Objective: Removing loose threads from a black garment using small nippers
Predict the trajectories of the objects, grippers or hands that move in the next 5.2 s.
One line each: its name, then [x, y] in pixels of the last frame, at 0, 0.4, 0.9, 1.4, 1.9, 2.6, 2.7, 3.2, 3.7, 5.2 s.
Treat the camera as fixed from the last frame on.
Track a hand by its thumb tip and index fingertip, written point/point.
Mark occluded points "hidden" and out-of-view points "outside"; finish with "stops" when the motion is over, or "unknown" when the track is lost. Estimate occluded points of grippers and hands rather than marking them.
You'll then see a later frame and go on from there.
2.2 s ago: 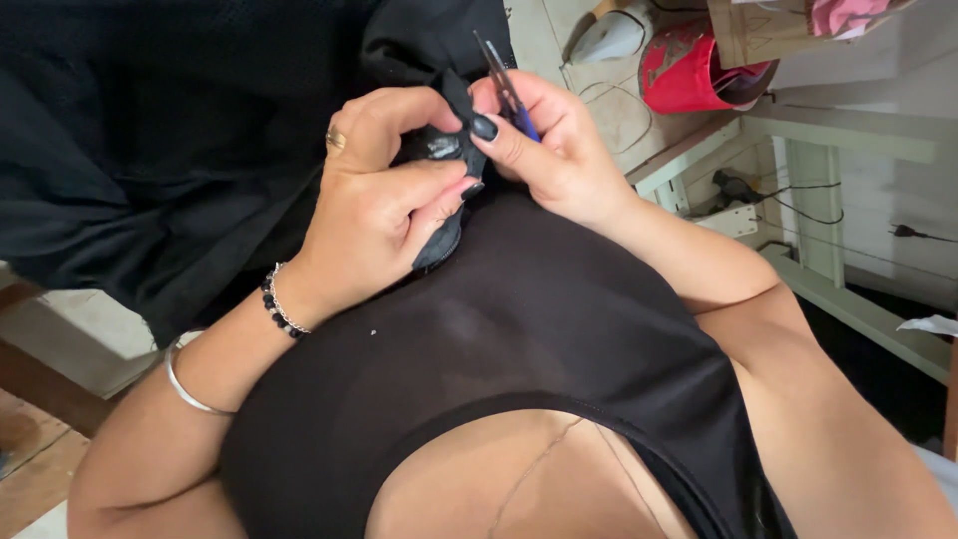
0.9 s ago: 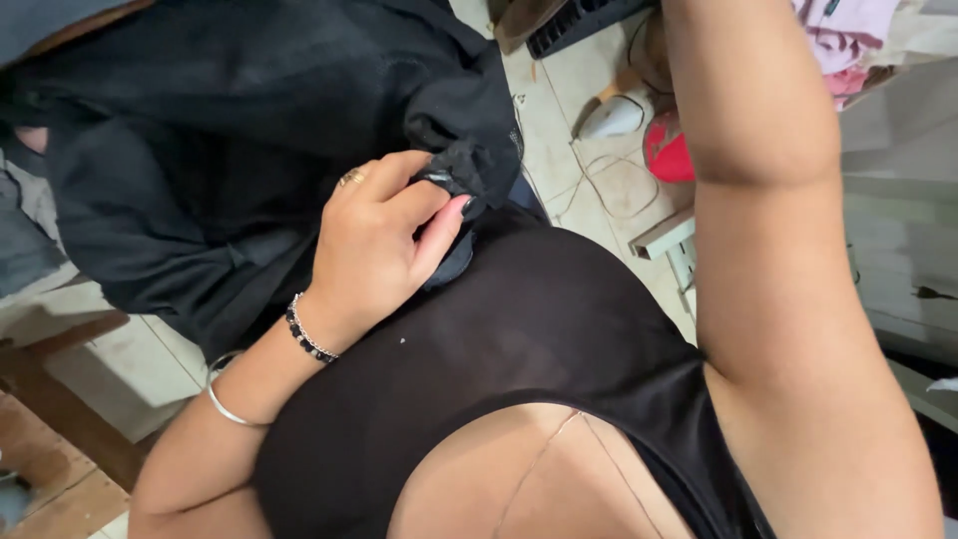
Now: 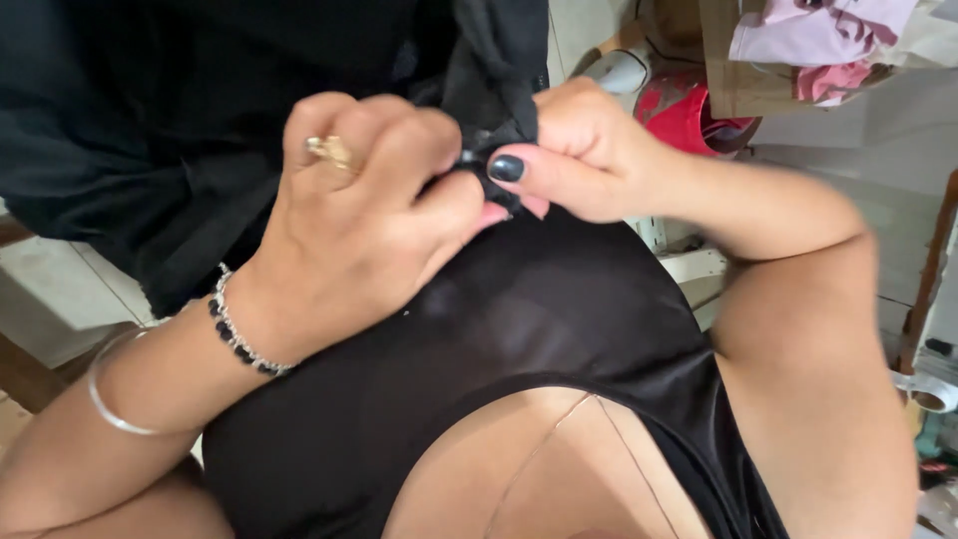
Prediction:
black garment: [254, 112] [273, 141] [211, 93] [235, 42] [220, 39] [243, 65] [243, 67] [251, 77] [249, 89] [269, 118]
left hand: [509, 190]/[446, 203] [476, 279]/[424, 290] [503, 139]/[499, 149] [432, 83]/[452, 71] [451, 49]/[469, 54] [461, 83]/[456, 85] [502, 122]/[466, 98] [543, 193]/[453, 170] [479, 155]/[450, 177] [506, 263]/[452, 268]
right hand: [500, 162]/[534, 213] [503, 222]/[553, 277] [502, 117]/[572, 202] [494, 75]/[483, 55] outside/[545, 3] [531, 85]/[514, 91] [532, 104]/[520, 103] [518, 181]/[525, 154] [484, 221]/[533, 154] [515, 327]/[555, 238]

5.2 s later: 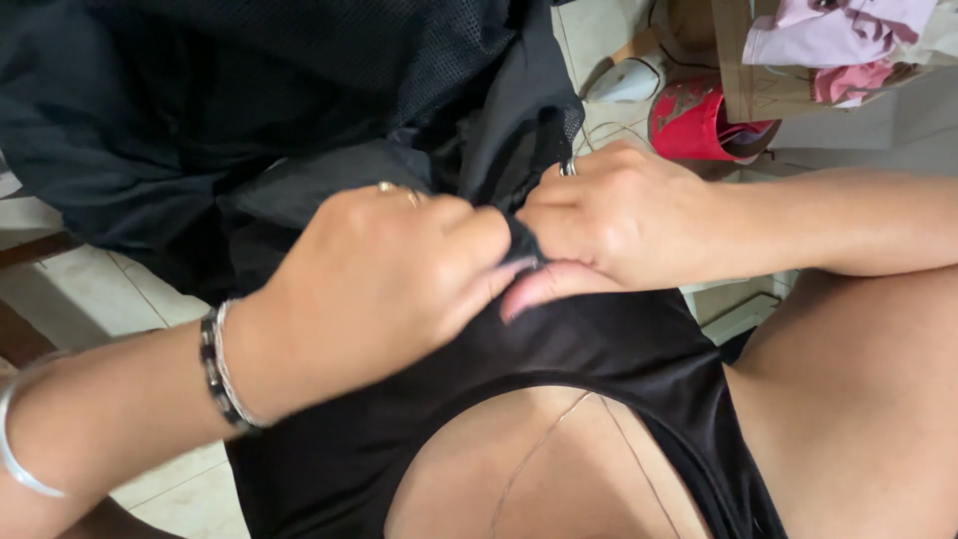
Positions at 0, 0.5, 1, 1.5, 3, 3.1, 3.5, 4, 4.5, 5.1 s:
black garment: [284, 127] [299, 123] [249, 84] [258, 98] [253, 108] [259, 106] [283, 95] stops
small blue thread nippers: hidden hidden hidden hidden hidden [608, 1] [544, 128] [535, 128] [525, 137] [528, 153]
left hand: [509, 261]/[457, 266] [460, 361]/[441, 389] [454, 112]/[433, 97] [437, 115]/[453, 113] [430, 93]/[447, 77] [436, 96]/[451, 81] [457, 105]/[470, 96] [469, 113]/[482, 106] [467, 125]/[487, 115] [482, 146]/[502, 135]
right hand: [519, 324]/[558, 237] [540, 403]/[591, 337] [502, 89]/[480, 67] [501, 58]/[481, 74] unknown

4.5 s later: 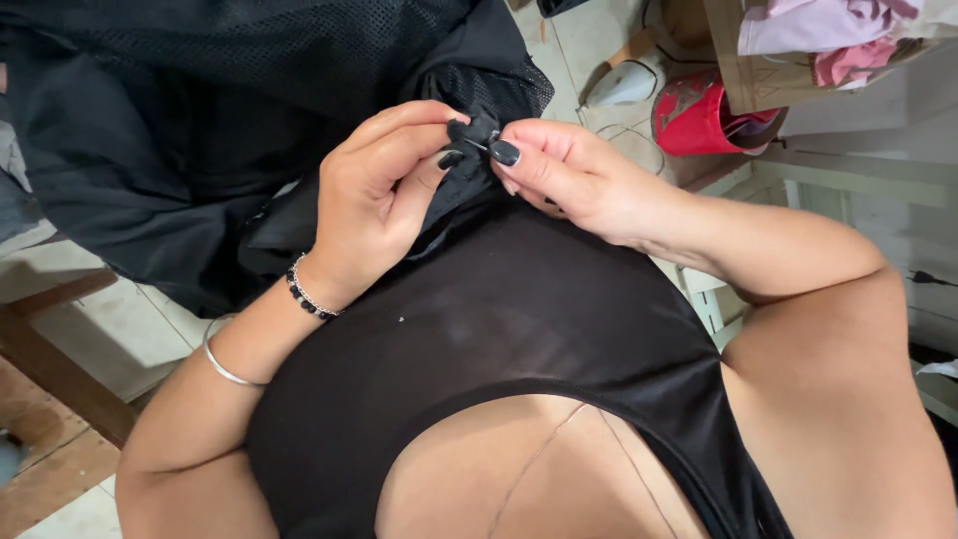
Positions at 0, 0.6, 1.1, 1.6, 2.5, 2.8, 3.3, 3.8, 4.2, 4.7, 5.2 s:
black garment: [269, 135] [264, 133] [253, 140] [262, 130] [261, 133] [255, 139] [253, 139] [241, 140] [245, 139] [256, 133] [265, 135]
small blue thread nippers: [500, 154] [505, 169] [502, 168] [499, 172] [591, 171] [546, 140] [537, 139] [535, 163] [534, 133] [525, 139] [528, 141]
left hand: [443, 148]/[462, 137] [457, 166]/[476, 155] [450, 164]/[461, 159] [448, 167]/[466, 169] [429, 160]/[441, 161] [421, 151]/[434, 154] [423, 161]/[428, 168] [467, 182]/[430, 221] [450, 151]/[448, 144] [447, 152]/[455, 142] [471, 156]/[458, 169]
right hand: [501, 146]/[519, 190] [512, 162]/[528, 202] [512, 161]/[524, 203] [509, 167]/[523, 213] [602, 171]/[565, 195] [480, 171]/[484, 120] [490, 148]/[499, 146] [478, 156]/[482, 144] [489, 133]/[491, 108] [496, 133]/[475, 116] [487, 136]/[494, 124]

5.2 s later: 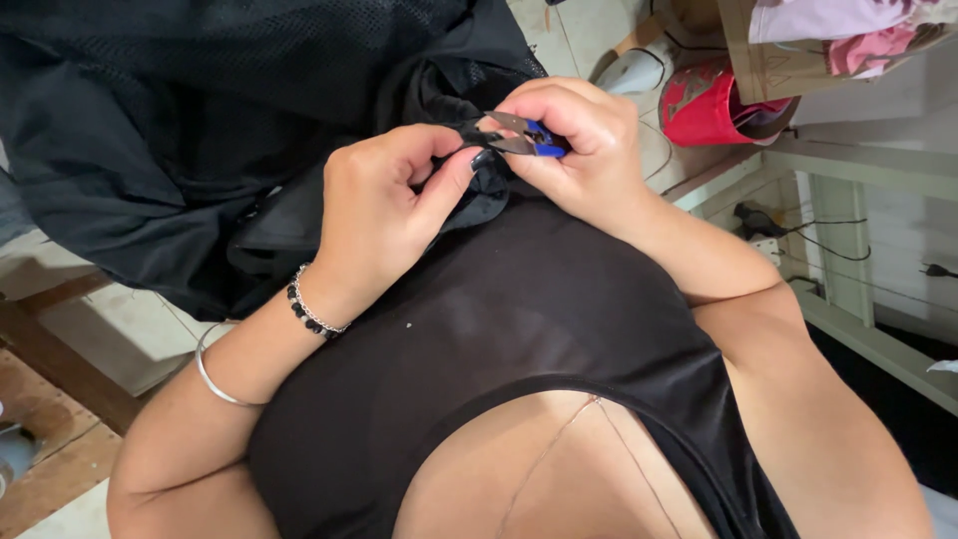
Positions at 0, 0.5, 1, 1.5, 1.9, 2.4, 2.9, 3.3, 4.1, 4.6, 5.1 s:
black garment: [262, 135] [267, 129] [273, 129] [272, 138] [281, 151] [278, 155] [285, 147] [276, 151] [279, 153] [282, 147] [262, 132]
small blue thread nippers: [533, 138] [535, 123] [538, 94] [547, 107] [526, 160] [518, 153] [518, 160] [525, 168] [522, 171] [515, 176] [538, 155]
left hand: [474, 154]/[461, 167] [473, 159]/[468, 162] [478, 160]/[467, 166] [475, 163]/[472, 159] [466, 149]/[472, 153] [479, 152]/[476, 156] [473, 161]/[486, 165] [477, 172]/[488, 174] [483, 180]/[478, 176] [494, 185]/[485, 191] [464, 167]/[461, 162]
right hand: [490, 133]/[498, 121] [497, 130]/[491, 126] [509, 120]/[492, 110] [500, 128]/[514, 104] [538, 160]/[527, 172] [527, 154]/[531, 190] [525, 158]/[562, 197] [535, 165]/[557, 207] [531, 171]/[536, 204] [525, 172]/[552, 209] [484, 182]/[496, 150]

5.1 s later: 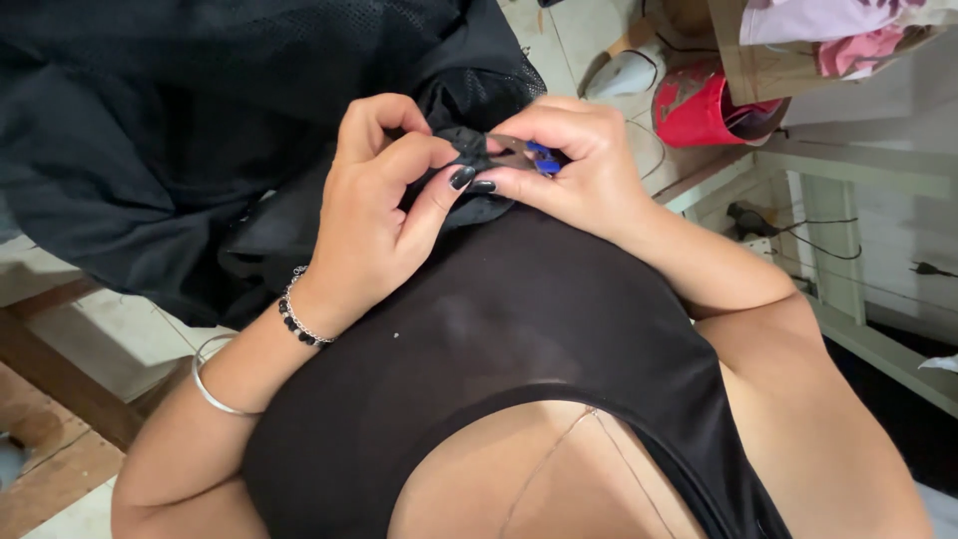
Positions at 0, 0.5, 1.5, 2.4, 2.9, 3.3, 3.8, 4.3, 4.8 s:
black garment: [254, 135] [254, 147] [243, 134] [259, 159] [266, 165] [265, 170] [271, 172] [265, 166] [286, 185]
small blue thread nippers: [533, 156] [522, 163] [545, 147] [531, 159] [519, 174] [537, 190] [537, 153] [528, 188] [539, 324]
left hand: [459, 168]/[455, 163] [415, 189]/[415, 191] [445, 152]/[419, 190] [466, 199]/[455, 196] [465, 210]/[441, 210] [445, 213]/[437, 208] [478, 223]/[418, 205] [454, 199]/[430, 216] [451, 326]/[413, 344]
right hand: [479, 183]/[491, 151] [481, 165]/[491, 161] [481, 145]/[492, 136] [492, 188]/[466, 143] [490, 220]/[469, 195] [487, 251]/[488, 182] [487, 173]/[482, 157] [470, 229]/[505, 178] [501, 313]/[519, 283]

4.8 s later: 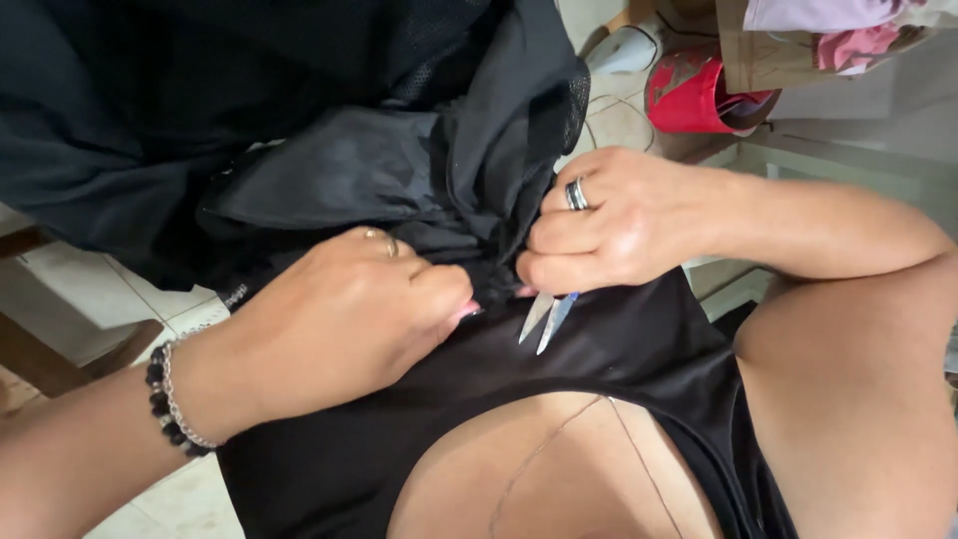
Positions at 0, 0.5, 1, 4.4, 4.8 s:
black garment: [284, 135] [238, 87] [241, 87] [290, 129] [285, 144]
small blue thread nippers: [554, 305] [560, 106] [546, 104] hidden hidden
left hand: [456, 302]/[416, 320] [472, 120]/[425, 139] [448, 161]/[453, 157] [510, 135]/[523, 108] [502, 125]/[523, 120]
right hand: [515, 291]/[534, 261] [505, 115]/[519, 127] [495, 102]/[479, 88] unknown

